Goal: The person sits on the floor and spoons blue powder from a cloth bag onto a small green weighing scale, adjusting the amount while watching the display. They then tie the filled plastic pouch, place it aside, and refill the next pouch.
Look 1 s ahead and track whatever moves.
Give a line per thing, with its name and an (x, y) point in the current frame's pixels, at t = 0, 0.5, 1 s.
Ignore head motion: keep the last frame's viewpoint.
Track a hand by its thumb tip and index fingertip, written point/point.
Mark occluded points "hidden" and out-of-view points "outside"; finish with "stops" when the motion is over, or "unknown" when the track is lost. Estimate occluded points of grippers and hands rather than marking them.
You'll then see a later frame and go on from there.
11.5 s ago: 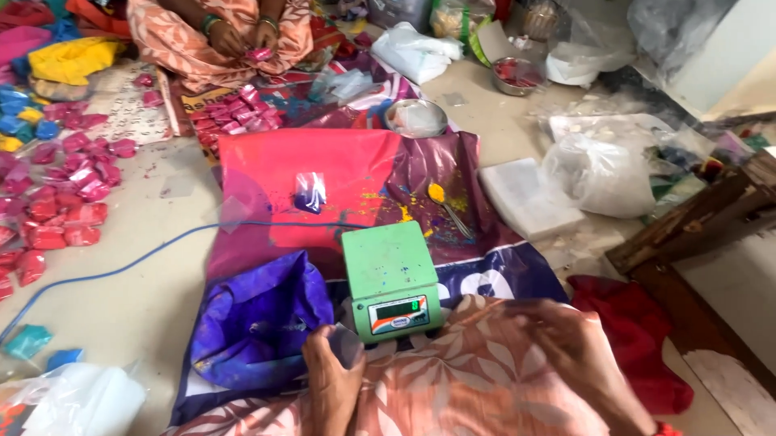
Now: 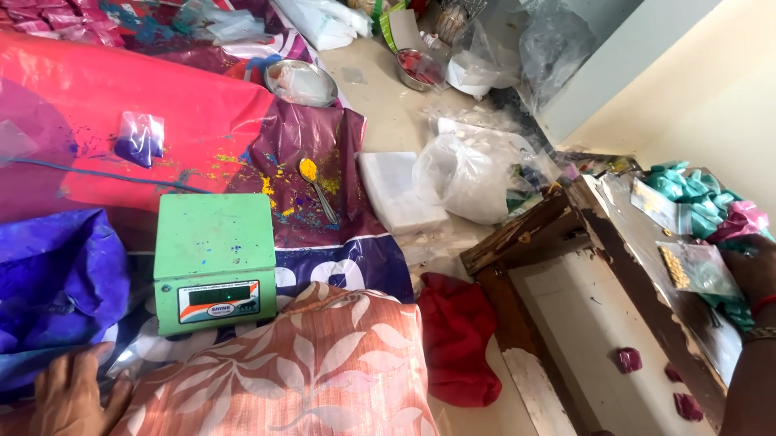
left hand: (122, 377)/(99, 350) (129, 378)/(106, 352) (114, 392)/(94, 364)

